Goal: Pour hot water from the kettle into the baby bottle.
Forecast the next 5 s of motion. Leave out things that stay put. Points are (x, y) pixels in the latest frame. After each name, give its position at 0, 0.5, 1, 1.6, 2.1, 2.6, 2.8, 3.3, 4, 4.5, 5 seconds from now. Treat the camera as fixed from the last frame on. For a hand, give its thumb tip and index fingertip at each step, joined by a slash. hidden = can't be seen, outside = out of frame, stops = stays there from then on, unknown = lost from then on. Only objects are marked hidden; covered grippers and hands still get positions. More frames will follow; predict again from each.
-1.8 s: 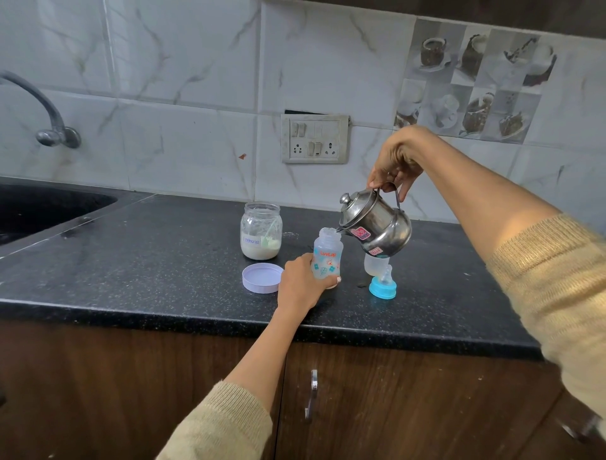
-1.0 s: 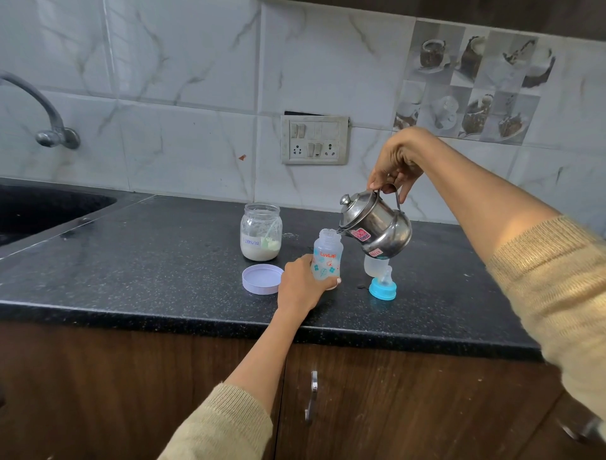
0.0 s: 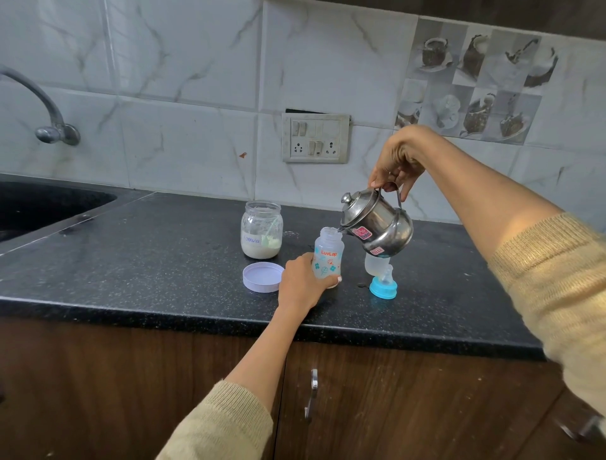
small steel kettle: (378, 223) (377, 224) (379, 225) (379, 224) (377, 223) (377, 222) (379, 223) (379, 222) (377, 213) (354, 207) (328, 209)
right hand: (381, 190)/(378, 193) (380, 191)/(377, 194) (381, 191)/(377, 194) (382, 191)/(378, 193) (381, 190)/(378, 192) (381, 190)/(377, 193) (381, 189)/(377, 193) (382, 191)/(379, 195) (401, 192)/(396, 194) (377, 204)/(371, 203) (357, 222)/(352, 216)

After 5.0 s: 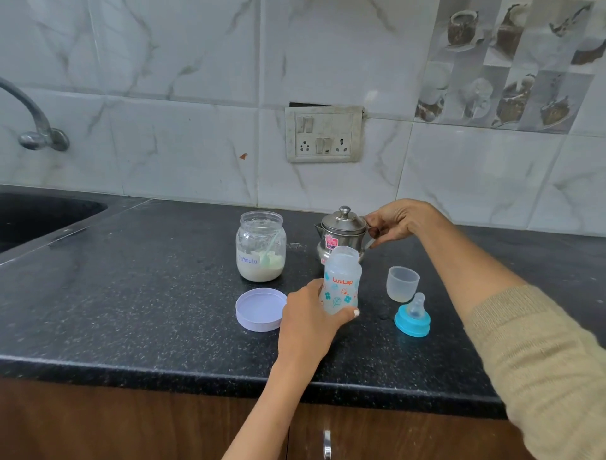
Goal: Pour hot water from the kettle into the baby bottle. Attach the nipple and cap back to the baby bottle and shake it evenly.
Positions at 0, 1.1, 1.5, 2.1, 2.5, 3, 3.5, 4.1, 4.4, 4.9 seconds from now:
small steel kettle: (342, 237) (328, 276) stops
nipple with blue ring: (413, 318) (413, 318) (413, 318) (413, 318) (409, 309) (349, 247) (343, 253) stops
right hand: (376, 234)/(369, 228) (384, 235)/(379, 229) (403, 276)/(409, 261) (404, 291)/(407, 289) (407, 294)/(397, 286) (360, 230)/(340, 228) (342, 261)/(328, 243) (346, 267)/(329, 249) (304, 249)/(335, 231) (311, 237)/(356, 242)

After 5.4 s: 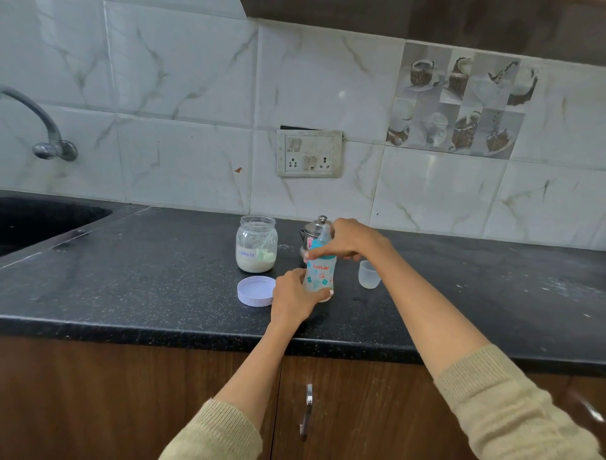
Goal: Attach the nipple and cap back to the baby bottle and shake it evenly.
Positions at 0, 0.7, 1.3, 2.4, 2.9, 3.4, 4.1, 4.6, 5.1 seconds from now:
clear plastic bottle cap: (368, 275) (368, 275) hidden (354, 232) (323, 235) (324, 236) (316, 239) (321, 235) (325, 227)
right hand: (305, 254)/(329, 251) (304, 248)/(334, 251) (301, 250)/(343, 266) (339, 228)/(345, 218) (316, 226)/(305, 220) (319, 237)/(305, 226) (319, 257)/(305, 227) (296, 279)/(324, 220) (307, 267)/(326, 215)

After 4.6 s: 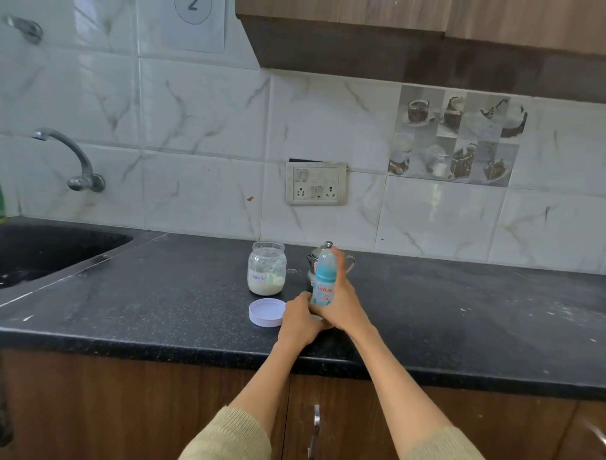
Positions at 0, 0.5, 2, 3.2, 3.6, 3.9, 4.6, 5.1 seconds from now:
printed baby bottle: (324, 293) (330, 288) (330, 284) (328, 295) (330, 279) (329, 292) (338, 281) (345, 264)
nipple with blue ring: (326, 270) (330, 264) (332, 260) (331, 273) (334, 255) (333, 267) (345, 257) (362, 241)
clear plastic bottle cap: (327, 259) (331, 251) (333, 248) (333, 260) (335, 243) (335, 255) (349, 246) (370, 233)
left hand: (334, 321)/(317, 299) (339, 320)/(304, 293) (340, 325)/(308, 296) (333, 317)/(317, 302) (340, 318)/(306, 292) (341, 323)/(312, 301) stops
right hand: (304, 300)/(329, 245) (314, 290)/(331, 241) (314, 278)/(334, 235) (317, 307)/(329, 282) (320, 283)/(332, 265) (320, 295)/(332, 274) (330, 283)/(339, 264) (336, 267)/(344, 255)

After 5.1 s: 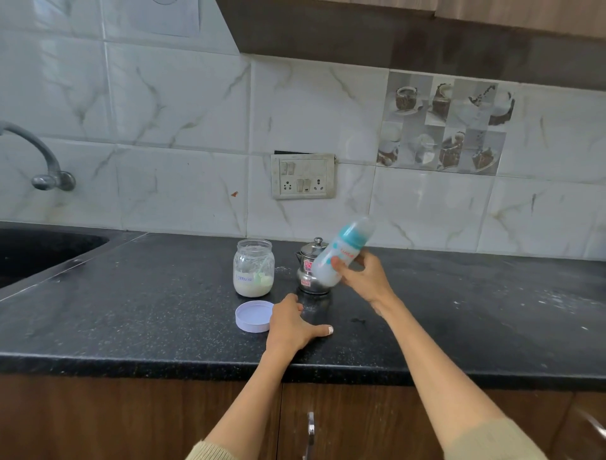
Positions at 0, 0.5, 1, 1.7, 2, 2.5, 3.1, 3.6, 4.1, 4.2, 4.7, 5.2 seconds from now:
printed baby bottle: (337, 261) (328, 270) (323, 295) (329, 283) (329, 282) (330, 270) (323, 256) (322, 295) (322, 295) (322, 296) (334, 293) (361, 276)
nipple with blue ring: (354, 236) (344, 246) (326, 270) (331, 258) (334, 256) (346, 247) (330, 230) (325, 270) (325, 270) (325, 270) (337, 268) (365, 255)
clear plastic bottle cap: (362, 227) (351, 236) (327, 256) (332, 245) (338, 244) (353, 236) (332, 219) (326, 256) (326, 257) (326, 257) (338, 256) (367, 245)
right hand: (328, 265)/(335, 251) (322, 275)/(327, 257) (318, 298)/(324, 275) (319, 287)/(326, 268) (321, 285)/(328, 268) (321, 274)/(329, 260) (320, 255)/(326, 238) (317, 299)/(323, 277) (314, 313)/(325, 284) (315, 314)/(325, 286) (329, 308)/(336, 285) (359, 291)/(363, 274)

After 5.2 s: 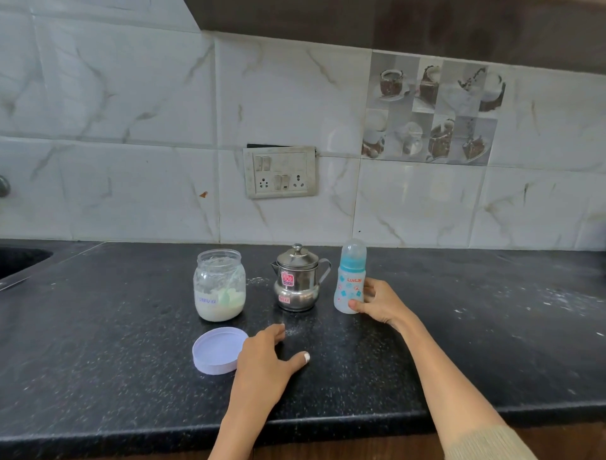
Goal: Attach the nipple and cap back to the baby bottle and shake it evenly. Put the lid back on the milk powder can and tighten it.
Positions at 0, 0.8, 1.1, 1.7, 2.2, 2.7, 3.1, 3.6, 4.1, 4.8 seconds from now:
lavender jar lid: (220, 350) (220, 350) (227, 345) (240, 326) (239, 315) (245, 242) (223, 246) (214, 256) stops
left hand: (307, 348)/(280, 315) (261, 348)/(198, 313) (256, 351)/(189, 325) (252, 324)/(217, 305) (225, 290)/(239, 300) (233, 295)/(160, 272) (234, 321)/(207, 280) (231, 315)/(208, 282) stops
right hand: (347, 305)/(351, 284) (270, 348)/(297, 300) (233, 352)/(263, 314) (227, 345)/(244, 289) (217, 322)/(234, 285) (238, 237)/(252, 219) (216, 254)/(207, 229) (223, 266)/(189, 256) (204, 270)/(195, 253) (197, 271)/(198, 255)

